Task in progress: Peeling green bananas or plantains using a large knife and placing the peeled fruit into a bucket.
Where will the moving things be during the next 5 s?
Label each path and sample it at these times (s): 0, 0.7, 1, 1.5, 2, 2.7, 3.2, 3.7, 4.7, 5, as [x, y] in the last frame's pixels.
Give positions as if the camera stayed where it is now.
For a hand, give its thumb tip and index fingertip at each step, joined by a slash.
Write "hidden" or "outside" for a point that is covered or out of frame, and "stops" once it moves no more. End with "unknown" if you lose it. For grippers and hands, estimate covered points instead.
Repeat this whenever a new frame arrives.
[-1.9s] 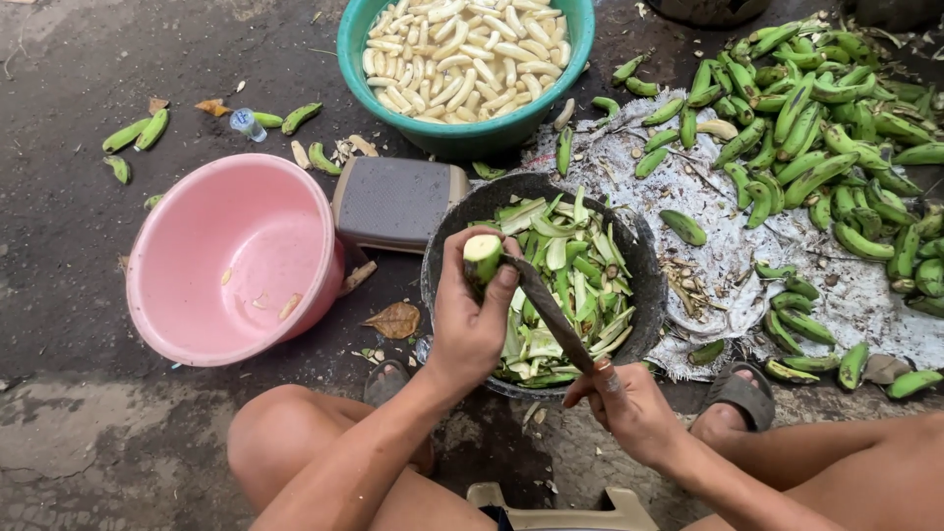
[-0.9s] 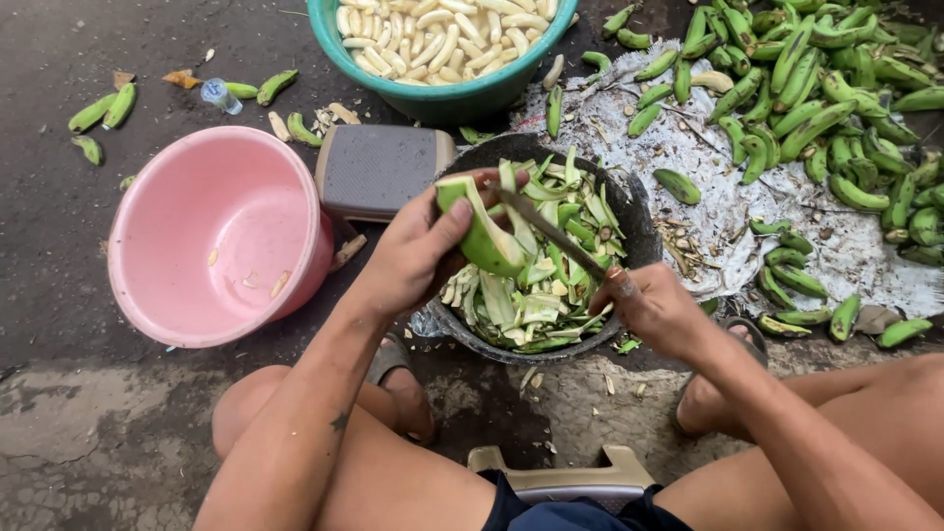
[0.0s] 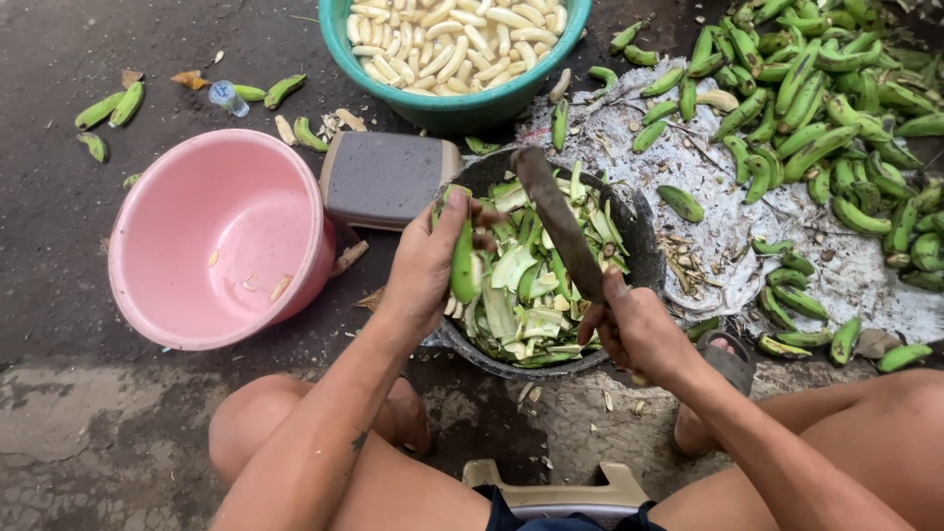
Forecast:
large knife: [568, 239] [542, 291] [537, 286] [531, 275] [529, 267] [555, 260] [553, 201] [636, 153] [505, 283] [527, 248]
green banana: [462, 248] [457, 235] [465, 234] [478, 237] [480, 233] [495, 250] [549, 266] [499, 274] [506, 304] [497, 299]
left hand: [460, 190]/[479, 205] [480, 244]/[475, 217] [478, 229]/[485, 216] [432, 209]/[470, 205] [429, 202]/[476, 199] [469, 187]/[505, 194] [566, 225]/[571, 240] [482, 214]/[527, 236] [490, 245]/[507, 256] [485, 242]/[512, 268]
right hand: [612, 266]/[579, 342] [588, 342]/[567, 393] [578, 331]/[555, 386] [571, 298]/[563, 362] [576, 302]/[558, 371] [596, 300]/[580, 355] [539, 286]/[548, 274] [613, 232]/[621, 222] [551, 316]/[601, 333] [572, 290]/[602, 330]

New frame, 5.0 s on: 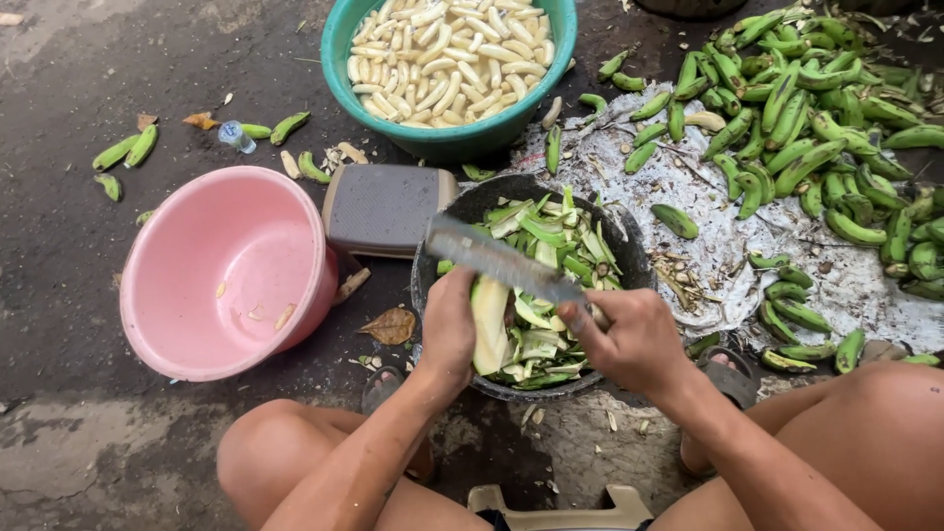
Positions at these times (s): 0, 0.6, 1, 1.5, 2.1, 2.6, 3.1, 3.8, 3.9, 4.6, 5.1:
large knife: [516, 270] [531, 250] [469, 371] [490, 333] [535, 255] [519, 259] [615, 194] [634, 181] [632, 183] [609, 294] [576, 245]
green banana: [490, 320] [497, 308] [479, 284] [492, 284] [510, 319] [506, 331] [497, 119] hidden hidden hidden hidden
short green banana: hidden hidden hidden hidden [460, 272] [460, 272] hidden hidden hidden [537, 315] [555, 329]
left hand: [476, 266]/[503, 290] [474, 253]/[513, 277] [428, 246]/[495, 264] [446, 245]/[501, 273] [485, 250]/[532, 307] [501, 271]/[533, 329] [448, 190]/[465, 206] [470, 273]/[469, 264] [468, 274]/[465, 256] [558, 314]/[539, 296] [562, 311]/[560, 302]
right hand: [560, 309]/[593, 348] [574, 297]/[569, 344] [523, 392]/[565, 376] [547, 359]/[566, 356] [575, 272]/[571, 345] [561, 291]/[589, 349] [654, 238]/[614, 297] [668, 241]/[621, 289] [668, 244]/[620, 293] [609, 333]/[575, 344] [560, 340]/[556, 331]

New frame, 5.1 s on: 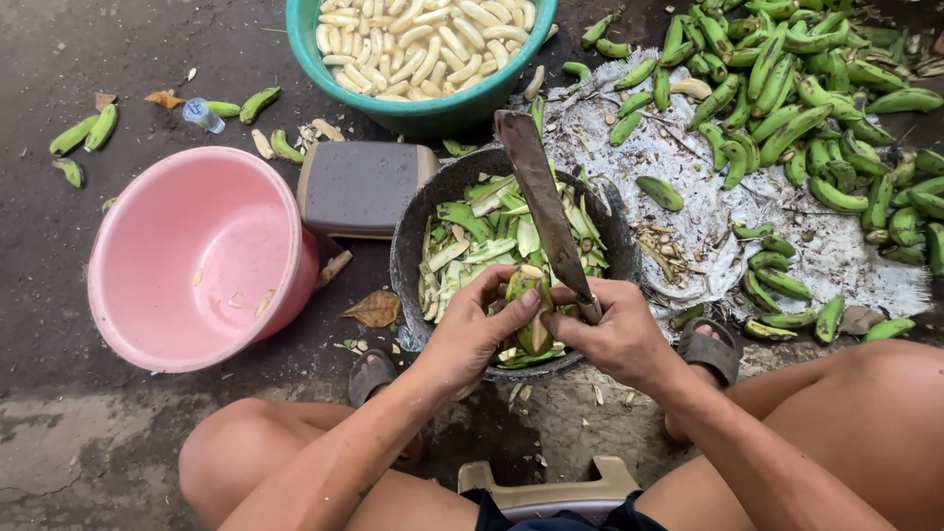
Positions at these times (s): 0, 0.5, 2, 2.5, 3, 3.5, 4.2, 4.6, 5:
large knife: [550, 218] [557, 211] [702, 128] [677, 133] [597, 255] [497, 323] [563, 255] [556, 286] [505, 325]
large green banana: hidden hidden hidden [499, 227] [488, 305] [500, 390] [513, 311] [529, 318] [505, 346]
left hand: [537, 288]/[536, 279] [534, 290]/[535, 267] [500, 227]/[495, 229] [519, 207]/[479, 183] [529, 296]/[488, 267] [527, 352]/[531, 334] [503, 303]/[470, 295] [523, 352]/[506, 313] [522, 352]/[504, 357]
right hand: [535, 317]/[531, 309] [552, 303]/[559, 327] [664, 202]/[639, 272] [647, 214]/[615, 259] [626, 277]/[583, 315] [544, 331]/[593, 343] [610, 286]/[584, 337] [602, 315]/[617, 350] [563, 342]/[596, 355]

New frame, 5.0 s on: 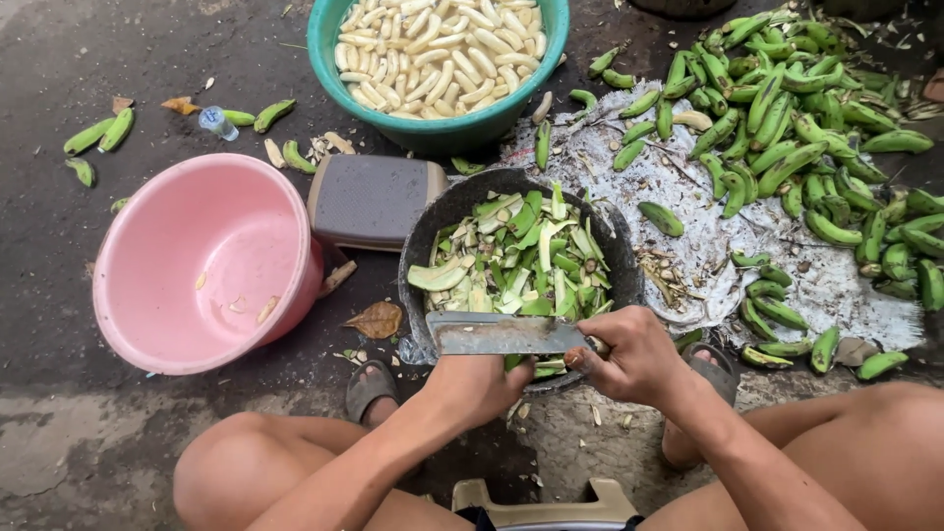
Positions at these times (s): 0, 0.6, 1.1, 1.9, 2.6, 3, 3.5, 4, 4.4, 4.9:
large knife: [513, 336] [555, 271] [536, 327] [513, 319] [508, 322] [501, 310] [509, 307] [526, 312] [582, 259] [565, 218]
large green banana: [512, 358] [508, 295] [447, 274] [433, 280] [413, 264] [422, 271] [442, 269] [447, 271] [470, 286] [529, 305]
left hand: [529, 365]/[510, 369] [527, 334]/[525, 288] [473, 286]/[463, 237] [435, 278]/[447, 252] [383, 252]/[405, 231] [369, 244]/[400, 234] [371, 235]/[419, 228] [381, 226]/[433, 226] [431, 228]/[468, 238] [521, 260]/[529, 260]
right hand: [571, 354]/[601, 369] [593, 305]/[566, 359] [583, 365]/[547, 412] [556, 359]/[543, 409] [554, 367]/[540, 409] [551, 347]/[558, 393] [555, 340]/[559, 396] [572, 333]/[558, 400] [539, 356]/[540, 350] [545, 313]/[542, 318]

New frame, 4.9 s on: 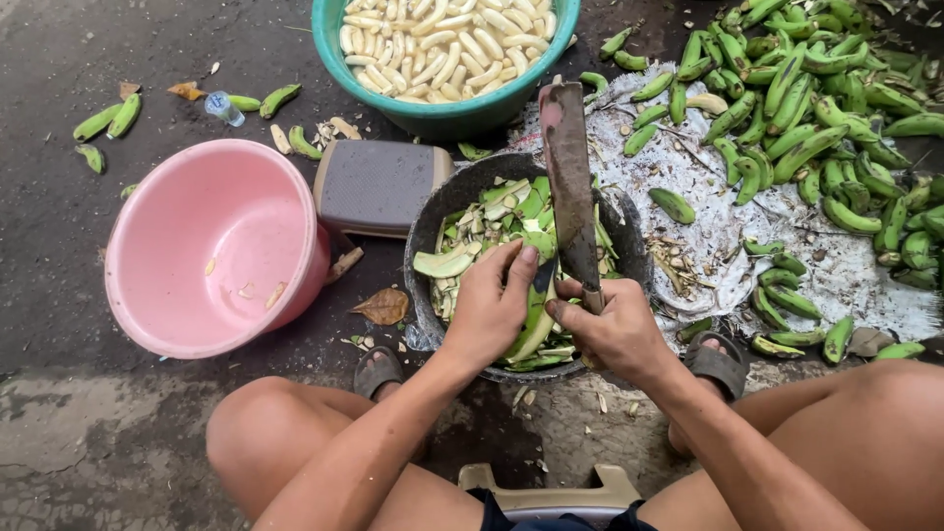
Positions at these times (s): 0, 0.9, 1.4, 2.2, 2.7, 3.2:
large knife: [572, 204] [555, 218] [563, 212] [619, 175] [608, 206] [579, 211]
large green banana: [534, 292] [540, 291] [548, 299] [507, 270] [579, 294] [549, 309]
left hand: [526, 246]/[535, 246] [562, 297]/[535, 264] [549, 304]/[535, 267] [486, 268]/[490, 230] [551, 353]/[591, 330] [552, 300]/[558, 293]
right hand: [550, 301]/[547, 305] [555, 300]/[562, 318] [563, 288]/[586, 324] [576, 267]/[585, 277] [583, 288]/[573, 303] [559, 304]/[581, 355]

